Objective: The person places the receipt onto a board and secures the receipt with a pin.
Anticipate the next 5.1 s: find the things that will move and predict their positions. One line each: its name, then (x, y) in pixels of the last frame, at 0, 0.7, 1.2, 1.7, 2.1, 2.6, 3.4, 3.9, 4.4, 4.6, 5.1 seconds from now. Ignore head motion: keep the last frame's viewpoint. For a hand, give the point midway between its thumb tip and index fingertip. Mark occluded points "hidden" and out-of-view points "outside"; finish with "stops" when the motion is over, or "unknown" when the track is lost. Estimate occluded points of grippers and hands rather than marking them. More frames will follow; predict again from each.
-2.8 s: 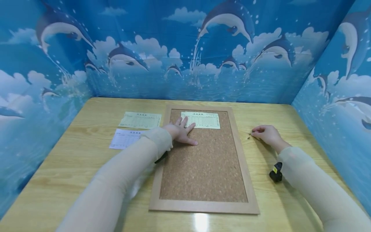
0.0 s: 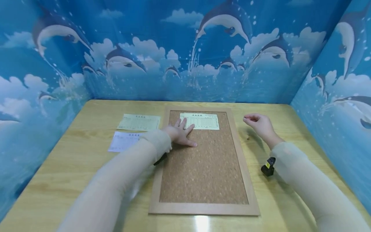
small metal push pin: (244, 119) (239, 118) (238, 118) (234, 118) (232, 117) (229, 115) (223, 114) (220, 112) (216, 112) (215, 112) (213, 112)
right hand: (244, 117) (238, 117) (237, 116) (234, 117) (232, 116) (228, 115) (223, 113) (220, 112) (216, 111) (215, 111) (212, 110)

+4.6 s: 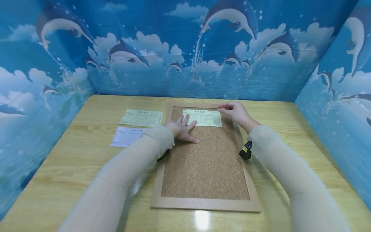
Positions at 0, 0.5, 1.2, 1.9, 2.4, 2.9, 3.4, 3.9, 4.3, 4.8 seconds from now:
small metal push pin: (219, 109) (216, 108) (212, 108) (209, 107) (208, 107) (206, 107) (205, 107) (203, 108) stops
right hand: (218, 108) (216, 107) (212, 106) (209, 106) (208, 106) (207, 107) (204, 106) (202, 106) stops

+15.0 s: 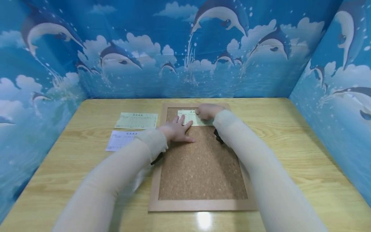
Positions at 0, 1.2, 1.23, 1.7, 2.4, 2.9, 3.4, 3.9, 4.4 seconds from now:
right hand: (197, 115) (198, 117) (198, 117) (198, 112) (196, 117) (193, 127) (186, 129) (179, 132) (174, 138)

